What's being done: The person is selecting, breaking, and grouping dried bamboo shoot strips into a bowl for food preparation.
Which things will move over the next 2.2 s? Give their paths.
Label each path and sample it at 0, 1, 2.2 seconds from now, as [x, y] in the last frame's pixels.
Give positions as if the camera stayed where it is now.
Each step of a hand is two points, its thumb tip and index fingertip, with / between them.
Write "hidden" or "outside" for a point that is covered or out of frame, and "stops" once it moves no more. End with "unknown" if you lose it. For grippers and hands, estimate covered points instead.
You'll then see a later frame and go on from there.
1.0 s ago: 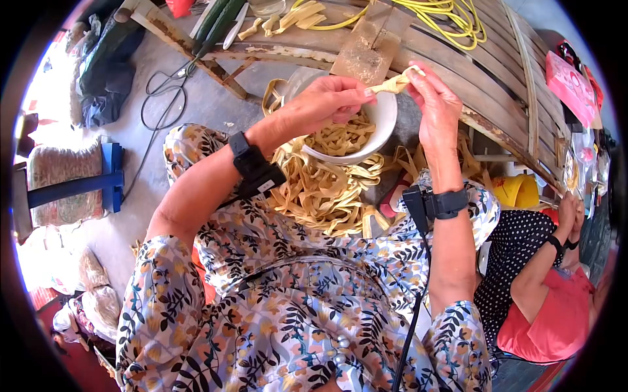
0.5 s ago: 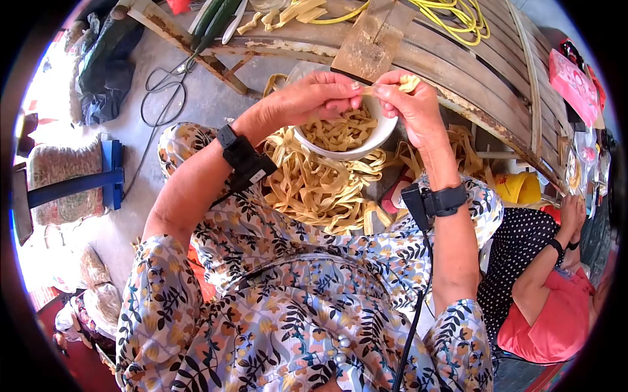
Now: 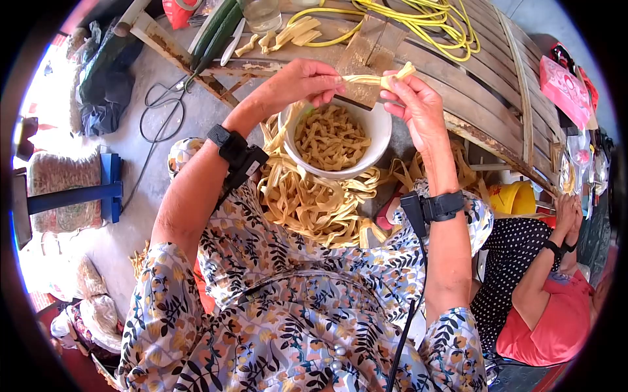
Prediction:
pale yellow dried bamboo shoot strip: [378, 79] [390, 43] [342, 81]
left hand: [340, 81]/[340, 93] [361, 37]/[359, 43] [329, 89]/[335, 85]
right hand: [396, 80]/[388, 75] [398, 47]/[397, 45] [362, 117]/[365, 108]

